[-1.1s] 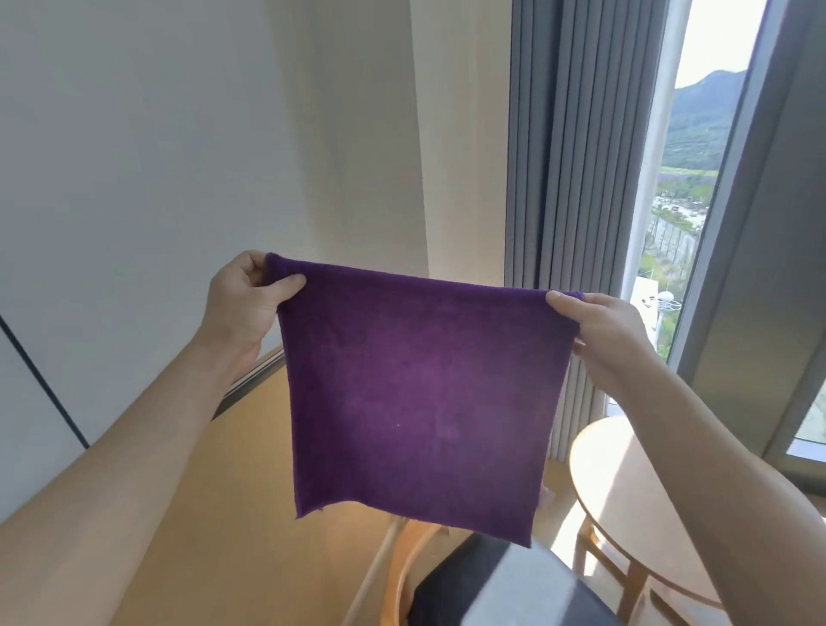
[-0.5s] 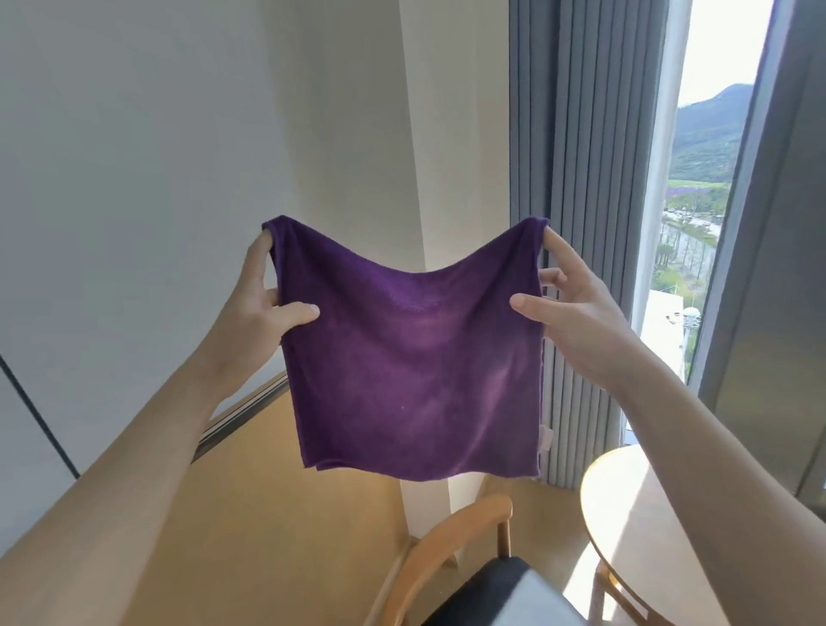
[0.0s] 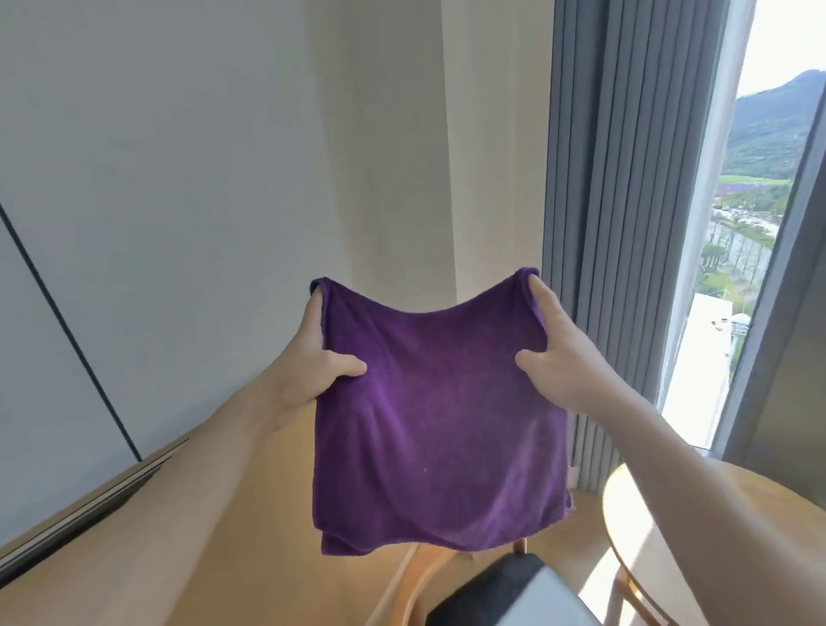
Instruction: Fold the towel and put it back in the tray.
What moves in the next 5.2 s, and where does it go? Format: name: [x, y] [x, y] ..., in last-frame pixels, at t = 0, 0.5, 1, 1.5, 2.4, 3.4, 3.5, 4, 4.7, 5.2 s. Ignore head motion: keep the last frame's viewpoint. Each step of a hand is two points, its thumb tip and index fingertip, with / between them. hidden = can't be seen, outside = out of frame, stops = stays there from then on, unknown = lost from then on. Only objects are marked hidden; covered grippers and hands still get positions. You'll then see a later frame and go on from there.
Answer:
purple towel: [441, 423] [431, 459] [431, 453] [397, 445] [473, 467] [412, 440] [429, 420] [537, 414] outside hidden
left hand: [370, 368]/[344, 275] [441, 398]/[403, 303] [389, 381]/[399, 301] [353, 373]/[372, 295] [451, 446]/[460, 426] [373, 381]/[375, 352] [384, 408]/[388, 356] [477, 345]/[499, 349] outside unknown
right hand: [523, 351]/[526, 265] [427, 400]/[404, 333] [471, 379]/[444, 346] [460, 379]/[457, 371] [505, 311]/[500, 322] [478, 402]/[476, 356] [476, 403]/[476, 343] [618, 366]/[618, 357] unknown

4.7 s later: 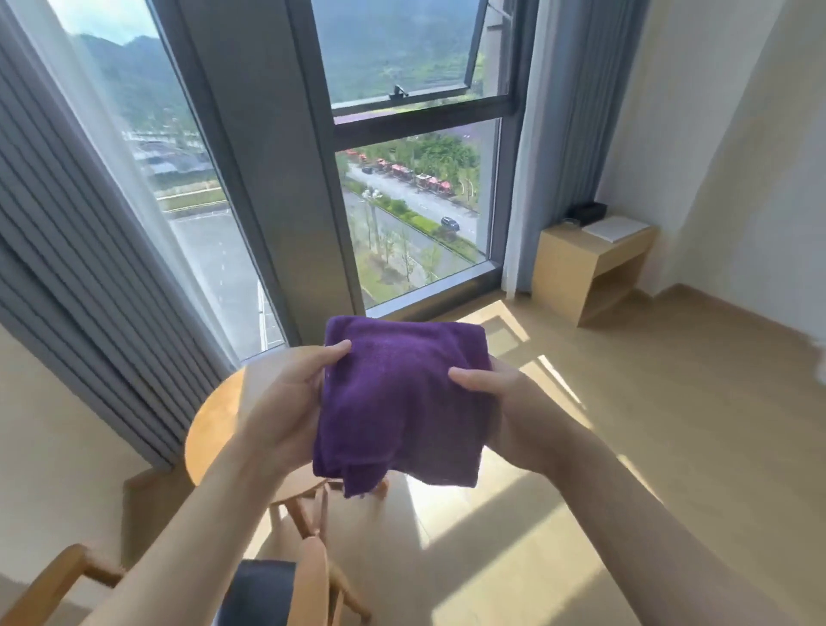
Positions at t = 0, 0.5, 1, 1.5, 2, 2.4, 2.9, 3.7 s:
purple towel: [404, 400] [624, 322] [718, 244] [771, 202] [745, 171] [711, 168] [660, 179] [618, 221]
left hand: [368, 351]/[379, 358] [602, 305]/[595, 294] [698, 228]/[699, 219] [755, 192]/[746, 183] [737, 163]/[721, 163] [704, 163]/[691, 161] [659, 176]/[642, 180] [618, 225]/[605, 223]
right hand: [444, 377]/[429, 354] [653, 305]/[644, 295] [747, 237]/[743, 228] [792, 199]/[787, 192] [761, 168]/[752, 164] [725, 166]/[716, 163] [665, 175]/[656, 177] [626, 220]/[616, 219]

